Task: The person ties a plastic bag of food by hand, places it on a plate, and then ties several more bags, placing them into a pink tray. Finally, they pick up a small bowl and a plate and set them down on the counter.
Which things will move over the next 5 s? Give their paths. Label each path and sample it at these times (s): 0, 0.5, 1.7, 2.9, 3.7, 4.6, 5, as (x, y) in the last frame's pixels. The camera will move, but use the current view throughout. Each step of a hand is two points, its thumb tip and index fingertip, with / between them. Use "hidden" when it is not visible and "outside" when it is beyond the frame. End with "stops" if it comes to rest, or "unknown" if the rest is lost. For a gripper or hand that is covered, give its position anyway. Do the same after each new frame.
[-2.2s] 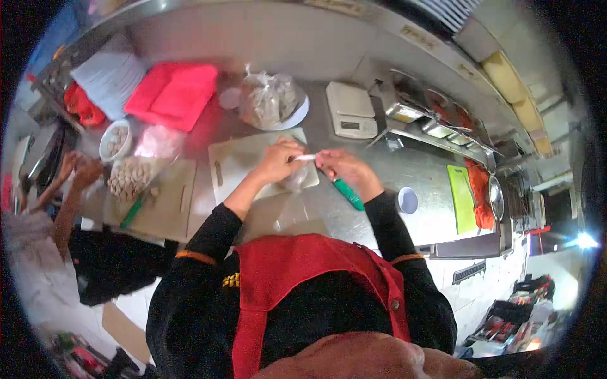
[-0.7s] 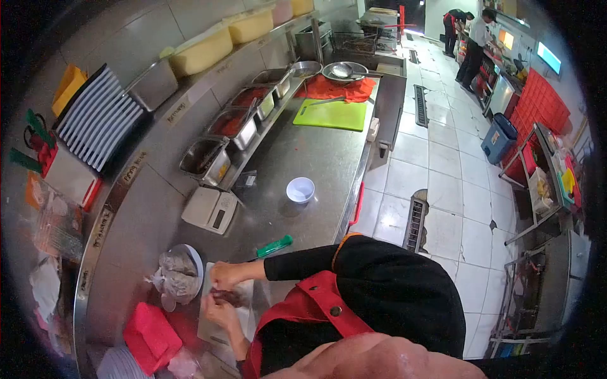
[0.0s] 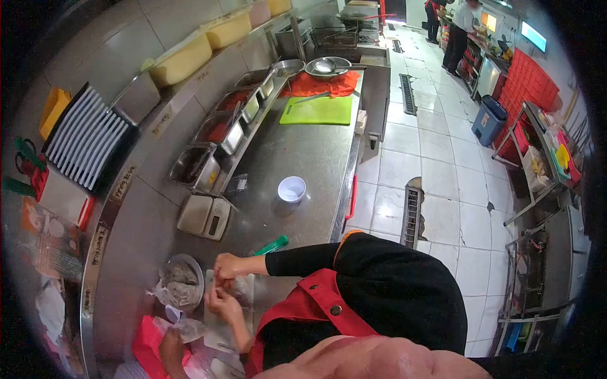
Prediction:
clear plastic bag of sliced food: (237, 285) (235, 289) (238, 296) (235, 294) (230, 297) (237, 291) (233, 293)
left hand: (218, 292)/(213, 285) (223, 285)/(219, 282) (212, 290)/(210, 288) (208, 285)/(210, 283) (213, 291)/(211, 289) (219, 285)/(217, 285) (216, 284)/(213, 278)

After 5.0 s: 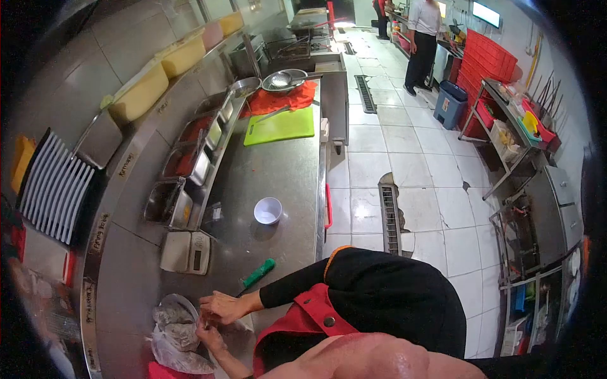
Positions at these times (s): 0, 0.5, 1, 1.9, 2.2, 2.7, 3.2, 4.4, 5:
clear plastic bag of sliced food: (232, 325) (236, 321) (240, 327) (239, 322) (240, 332) (212, 348) (204, 349) stops
clear plastic bag of sliced food: (178, 353) (178, 353) (178, 353) (178, 353) (178, 353) (178, 353) (187, 359) (234, 333) (240, 322)
left hand: (213, 320)/(209, 314) (220, 313)/(216, 314) (222, 313)/(215, 313) (221, 324)/(212, 321) (218, 345)/(212, 340) (188, 358)/(180, 356) (160, 360)/(155, 363) (233, 346)/(199, 337) (222, 331)/(215, 329)
right hand: (212, 318)/(210, 312) (218, 317)/(214, 310) (220, 317)/(220, 311) (218, 327)/(219, 326) (214, 345)/(215, 343) (225, 338)/(224, 334) (232, 332)/(231, 329) (214, 347)/(204, 345) (200, 339)/(193, 335)

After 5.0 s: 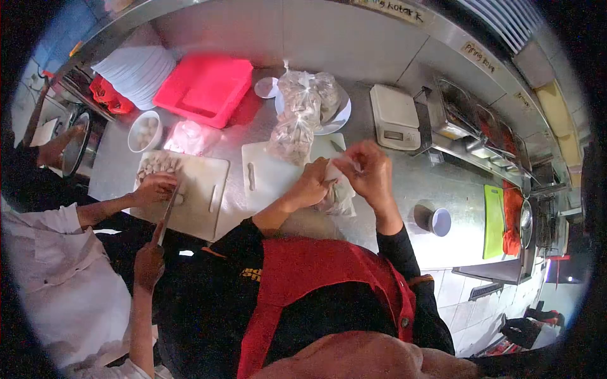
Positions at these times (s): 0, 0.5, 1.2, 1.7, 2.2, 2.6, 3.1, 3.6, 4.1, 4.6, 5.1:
clear plastic bag of sliced food: (338, 194) (339, 183) (416, 165) (353, 189) (329, 184) (333, 185) (332, 187) (335, 183) (335, 180) stops
left hand: (335, 179)/(336, 169) (333, 180)/(334, 170) (396, 166)/(404, 166) (350, 169)/(355, 167) (324, 164)/(325, 160) (333, 167)/(334, 165) (330, 157)/(331, 153) (331, 156)/(334, 152) (335, 154)/(334, 147) (337, 156)/(336, 152) (343, 154)/(341, 156)
right hand: (340, 165)/(347, 158) (352, 191)/(349, 177) (400, 177)/(389, 190) (361, 166)/(353, 154) (334, 162)/(333, 158) (343, 161)/(342, 155) (338, 167)/(343, 162) (339, 161)/(341, 156) (344, 159)/(345, 154) stops

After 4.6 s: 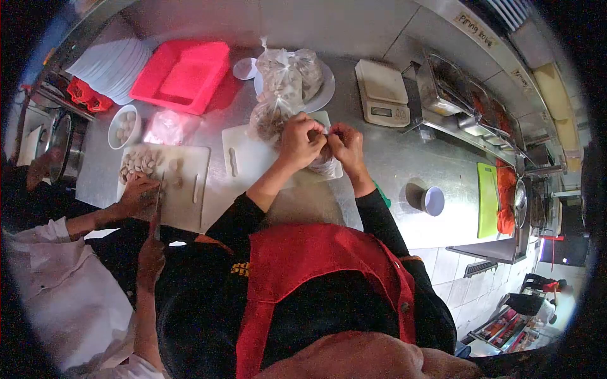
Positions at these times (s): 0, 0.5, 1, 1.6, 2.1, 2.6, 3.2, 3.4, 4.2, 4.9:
clear plastic bag of sliced food: (323, 160) (320, 157) (322, 152) (323, 151) (326, 151) (324, 152) (325, 153) (326, 153) (264, 129) (234, 112)
left hand: (320, 135)/(319, 131) (326, 133)/(325, 136) (323, 137)/(326, 134) (317, 140)/(321, 131) (322, 140)/(328, 130) (328, 138)/(327, 132) (327, 143)/(325, 139) (328, 142)/(329, 136) (246, 104)/(242, 116) (291, 169)/(274, 141)
right hand: (332, 136)/(331, 134) (329, 135)/(327, 131) (332, 132)/(329, 127) (331, 135)/(333, 131) (333, 133)/(335, 132) (339, 128)/(338, 130) (331, 130)/(336, 123) (328, 135)/(332, 132) (342, 135)/(346, 137) (331, 180)/(334, 177)

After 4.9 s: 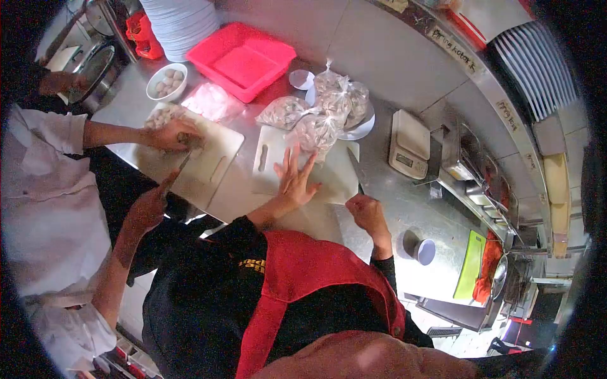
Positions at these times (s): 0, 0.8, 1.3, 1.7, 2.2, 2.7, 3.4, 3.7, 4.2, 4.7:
knotted plastic bag of food: hidden hidden hidden hidden hidden hidden (334, 85) (333, 100) stops
green-handled knife: (361, 180) (368, 207) (358, 186) (363, 186) stops
left hand: (317, 183)/(314, 153) (285, 188)/(276, 168) (281, 187)/(271, 169) (279, 200)/(270, 182) (277, 201)/(267, 184) (276, 201)/(267, 186) (279, 206)/(270, 186) stops
right hand: (350, 204)/(353, 203) (370, 221)/(378, 214) (361, 201)/(369, 194) (351, 116)/(366, 99) (338, 92)/(350, 88) (339, 85)/(348, 91) (337, 53)/(356, 68) (340, 81)/(353, 81) (347, 84)/(355, 85) (358, 70)/(357, 84)

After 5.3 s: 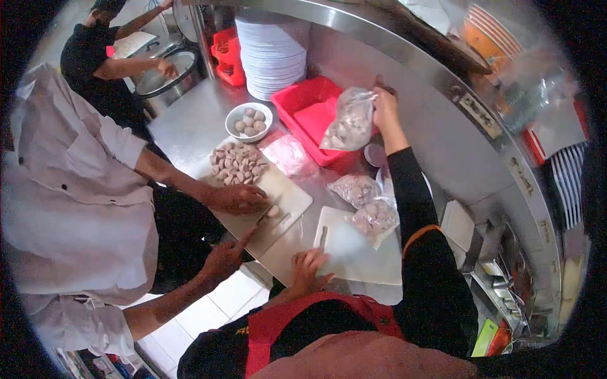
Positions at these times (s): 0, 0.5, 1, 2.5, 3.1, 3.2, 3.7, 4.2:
clear plastic bag of sliced food: (355, 189) (355, 189) (355, 189) (355, 189) (360, 192) (361, 180) (335, 122) (331, 138)
knotted plastic bag of food: hidden hidden (397, 175) (338, 114) stops
knotted plastic bag of food: (341, 133) (297, 108) (302, 110) (302, 110) (302, 110) (302, 110) (302, 110) (309, 109)
knotted plastic bag of food: (357, 116) (318, 95) stops
left hand: (331, 274)/(328, 255) (332, 274)/(326, 257) (332, 273)/(328, 256) (331, 274)/(327, 252) (330, 275)/(324, 254) (331, 274)/(324, 253) (330, 259)/(324, 240) (304, 99)/(297, 96)
right hand: (376, 84)/(372, 86) (327, 73)/(326, 71) (404, 147)/(416, 140) (371, 203)/(385, 195) (375, 177)/(376, 180) (381, 156)/(381, 160) (348, 114)/(350, 116) (341, 148)/(341, 147)

